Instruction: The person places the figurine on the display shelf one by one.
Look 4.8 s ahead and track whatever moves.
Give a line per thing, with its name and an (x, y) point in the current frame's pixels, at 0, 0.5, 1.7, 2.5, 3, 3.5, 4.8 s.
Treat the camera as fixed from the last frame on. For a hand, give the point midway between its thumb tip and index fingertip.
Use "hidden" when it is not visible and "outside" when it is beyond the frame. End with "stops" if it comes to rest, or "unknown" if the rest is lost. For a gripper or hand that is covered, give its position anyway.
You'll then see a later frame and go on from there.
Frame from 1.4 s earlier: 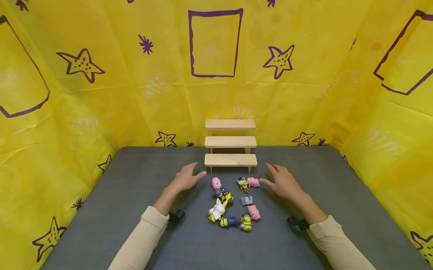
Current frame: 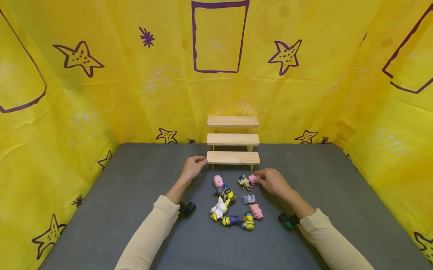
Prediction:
pink pig figurine: (253, 178) (251, 177) (253, 169) (234, 153) (221, 153) (215, 155) (216, 155)
right hand: (253, 179) (247, 179) (251, 169) (230, 153) (217, 153) (211, 155) (242, 173)

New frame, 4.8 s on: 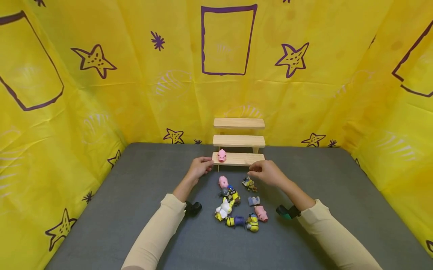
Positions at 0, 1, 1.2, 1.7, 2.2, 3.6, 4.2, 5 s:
minion figurine in patterned outfit: (249, 184) (248, 183) (248, 183) (249, 182) (250, 180) (252, 162) (241, 156) (234, 154)
right hand: (247, 174) (252, 189) (252, 191) (254, 189) (255, 185) (248, 159) (238, 152) (230, 151)

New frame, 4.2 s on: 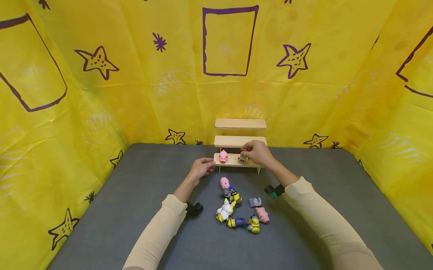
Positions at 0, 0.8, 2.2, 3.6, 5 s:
blue-gray figurine: (255, 202) (255, 202) (255, 202) (253, 204) (250, 188)
right hand: (239, 153) (231, 152) (245, 167) (252, 209) (247, 190)

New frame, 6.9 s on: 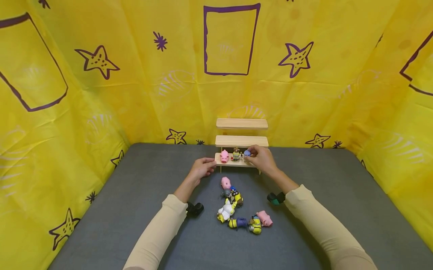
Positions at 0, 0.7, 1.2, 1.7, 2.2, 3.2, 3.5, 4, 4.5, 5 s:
pink pig figurine: (265, 218) (265, 218) (265, 218) (265, 218) (265, 218) (269, 215) (267, 214) (266, 205) (267, 186) (266, 171)
right hand: (245, 155) (250, 156) (257, 183) (256, 210) (260, 221) (267, 218) (265, 217) (264, 208) (264, 189) (265, 173)

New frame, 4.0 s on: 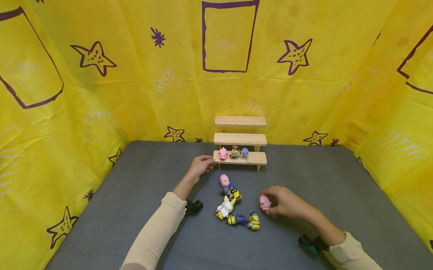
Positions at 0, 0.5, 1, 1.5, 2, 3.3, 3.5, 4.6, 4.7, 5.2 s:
pink pig figurine: (265, 202) (265, 183) (265, 168) (260, 157) (257, 155) stops
right hand: (262, 205) (263, 186) (264, 170) (259, 159) (256, 156) (261, 183) (260, 195) (249, 224) (249, 223) (251, 217)

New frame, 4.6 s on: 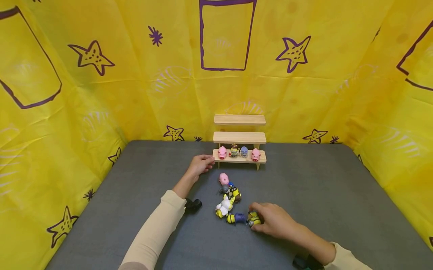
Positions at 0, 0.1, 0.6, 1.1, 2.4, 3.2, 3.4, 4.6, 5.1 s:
yellow minion figurine with goggles: (254, 219) (254, 218) (252, 212) (250, 204) (248, 201) (248, 201) (248, 201) (243, 139) (232, 132)
right hand: (249, 222) (249, 222) (250, 215) (249, 206) (245, 203) (244, 202) (245, 202) (242, 138) (228, 129)

